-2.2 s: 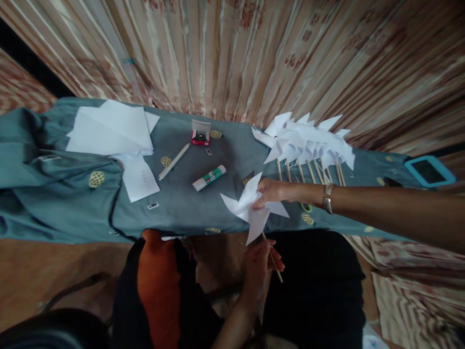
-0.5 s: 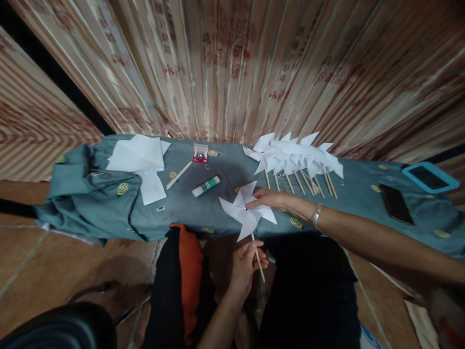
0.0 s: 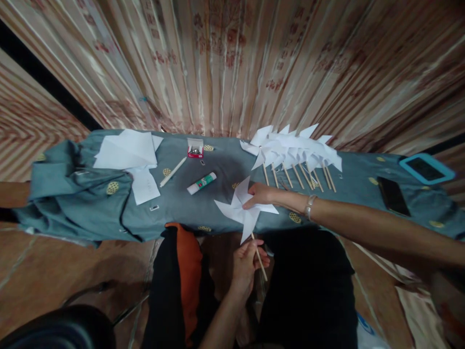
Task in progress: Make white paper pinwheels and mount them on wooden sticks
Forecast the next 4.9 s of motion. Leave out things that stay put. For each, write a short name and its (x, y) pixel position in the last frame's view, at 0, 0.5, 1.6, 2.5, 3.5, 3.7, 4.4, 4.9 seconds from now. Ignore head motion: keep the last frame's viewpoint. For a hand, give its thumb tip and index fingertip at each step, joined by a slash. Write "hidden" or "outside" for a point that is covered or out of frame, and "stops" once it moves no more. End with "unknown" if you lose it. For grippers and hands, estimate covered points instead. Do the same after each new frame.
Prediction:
white paper pinwheel on a wooden stick: (246, 209) (245, 210) (246, 208) (246, 210) (246, 178) (244, 155) (245, 149) (239, 150)
left hand: (258, 239)/(263, 243) (257, 237)/(264, 243) (260, 233)/(268, 242) (255, 235)/(263, 245) (262, 218)/(264, 222) (258, 196)/(258, 201) (252, 180)/(254, 183) (248, 186)/(248, 185)
right hand: (242, 209)/(251, 206) (244, 209)/(254, 203) (244, 210)/(250, 208) (244, 209)/(252, 207) (283, 178)/(276, 180) (280, 174)/(273, 175) (246, 200)/(245, 205) (248, 195)/(245, 196)

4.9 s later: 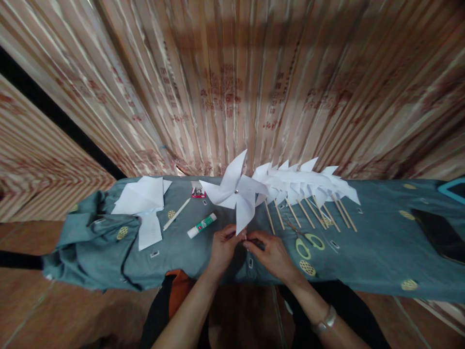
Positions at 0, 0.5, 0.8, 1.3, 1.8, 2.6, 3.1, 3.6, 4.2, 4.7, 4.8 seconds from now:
white paper pinwheel on a wooden stick: (237, 193) (256, 201) (258, 198) (254, 197) (255, 196) (262, 198) (258, 197) (265, 203) (259, 201) (274, 213) (275, 214)
left hand: (247, 231)/(248, 230) (255, 238)/(254, 238) (256, 235)/(256, 233) (253, 233)/(254, 229) (254, 234)/(255, 230) (260, 237)/(259, 232) (259, 237)/(261, 232) (264, 242)/(265, 238) (259, 242)/(259, 238) (261, 252)/(264, 250) (262, 252)/(264, 249)
right hand: (247, 241)/(245, 242) (285, 213)/(289, 194) (283, 213)/(283, 202) (272, 222)/(273, 220) (270, 224)/(267, 227) (280, 212)/(278, 220) (275, 213)/(271, 225) (279, 210)/(275, 216) (311, 200)/(296, 203) (303, 209)/(300, 208) (303, 209)/(300, 210)

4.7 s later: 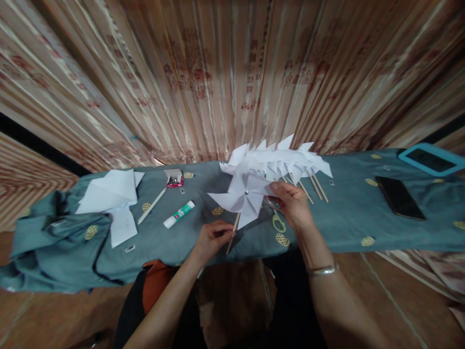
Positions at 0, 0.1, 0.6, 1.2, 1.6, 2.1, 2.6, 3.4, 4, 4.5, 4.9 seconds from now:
white paper pinwheel on a wooden stick: (246, 194) (247, 195) (237, 186) (233, 186) (232, 186) (233, 187) (229, 186) (243, 200) (242, 203) (241, 203) (240, 199)
left hand: (236, 233)/(239, 231) (236, 233)/(239, 230) (237, 228)/(236, 225) (234, 226)/(235, 222) (238, 225)/(238, 223) (232, 219)/(234, 226) (230, 219)/(235, 229) (232, 231)/(233, 237) (229, 234)/(232, 239) (232, 237)/(232, 245) (228, 238)/(234, 248)
right hand: (271, 186)/(270, 186) (271, 186)/(271, 188) (254, 204)/(254, 198) (247, 206)/(246, 205) (243, 206)/(244, 205) (241, 208)/(240, 210) (234, 210)/(235, 213) (274, 176)/(260, 165) (245, 201)/(239, 188) (239, 200)/(236, 189) (240, 195)/(241, 182)

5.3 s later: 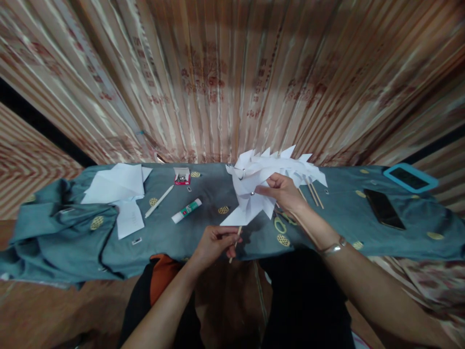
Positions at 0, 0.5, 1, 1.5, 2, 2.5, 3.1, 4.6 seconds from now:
white paper pinwheel on a wooden stick: (251, 196) (244, 194) (239, 189) (232, 186) (237, 188) (236, 190) (235, 187) (234, 186)
left hand: (244, 237)/(244, 235) (242, 234)/(241, 236) (239, 228)/(239, 230) (233, 226)/(232, 226) (236, 224)/(234, 221) stops
right hand: (254, 192)/(255, 180) (247, 193)/(248, 189) (243, 190)/(243, 187) (264, 192)/(266, 184) (253, 200)/(250, 207) (240, 213)/(242, 219) (258, 206)/(255, 214) (238, 215)/(238, 221)

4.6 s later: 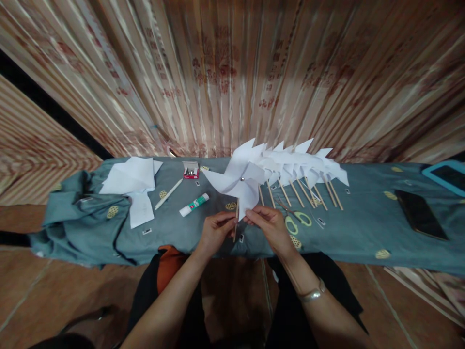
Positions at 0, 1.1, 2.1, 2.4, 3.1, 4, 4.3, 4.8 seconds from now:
white paper pinwheel on a wooden stick: (242, 181) (248, 186) (258, 196) (259, 196) (260, 198) (255, 195) (248, 188) (244, 186)
left hand: (240, 220)/(241, 217) (243, 224)/(241, 223) (245, 233)/(246, 230) (245, 234)/(246, 231) (248, 238)/(248, 235) (247, 232)/(247, 232) (245, 227)/(243, 225) (243, 224)/(242, 221)
right hand: (245, 212)/(245, 218) (273, 199)/(273, 200) (275, 198)/(275, 198) (275, 197)/(275, 198) (272, 197)/(275, 202) (259, 199)/(258, 196) (261, 199)/(257, 199) (250, 206)/(248, 213)

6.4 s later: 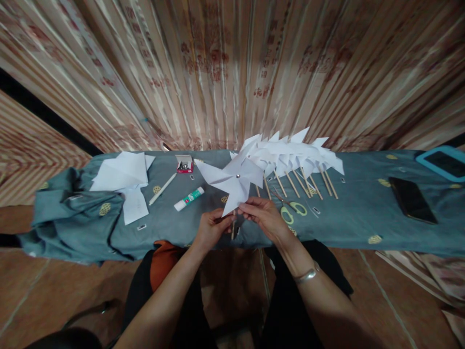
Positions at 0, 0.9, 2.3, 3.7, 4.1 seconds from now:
right hand: (238, 205)/(239, 208) (264, 189)/(267, 188) (244, 201)/(247, 207) (269, 185)/(259, 191) (270, 191)/(257, 196)

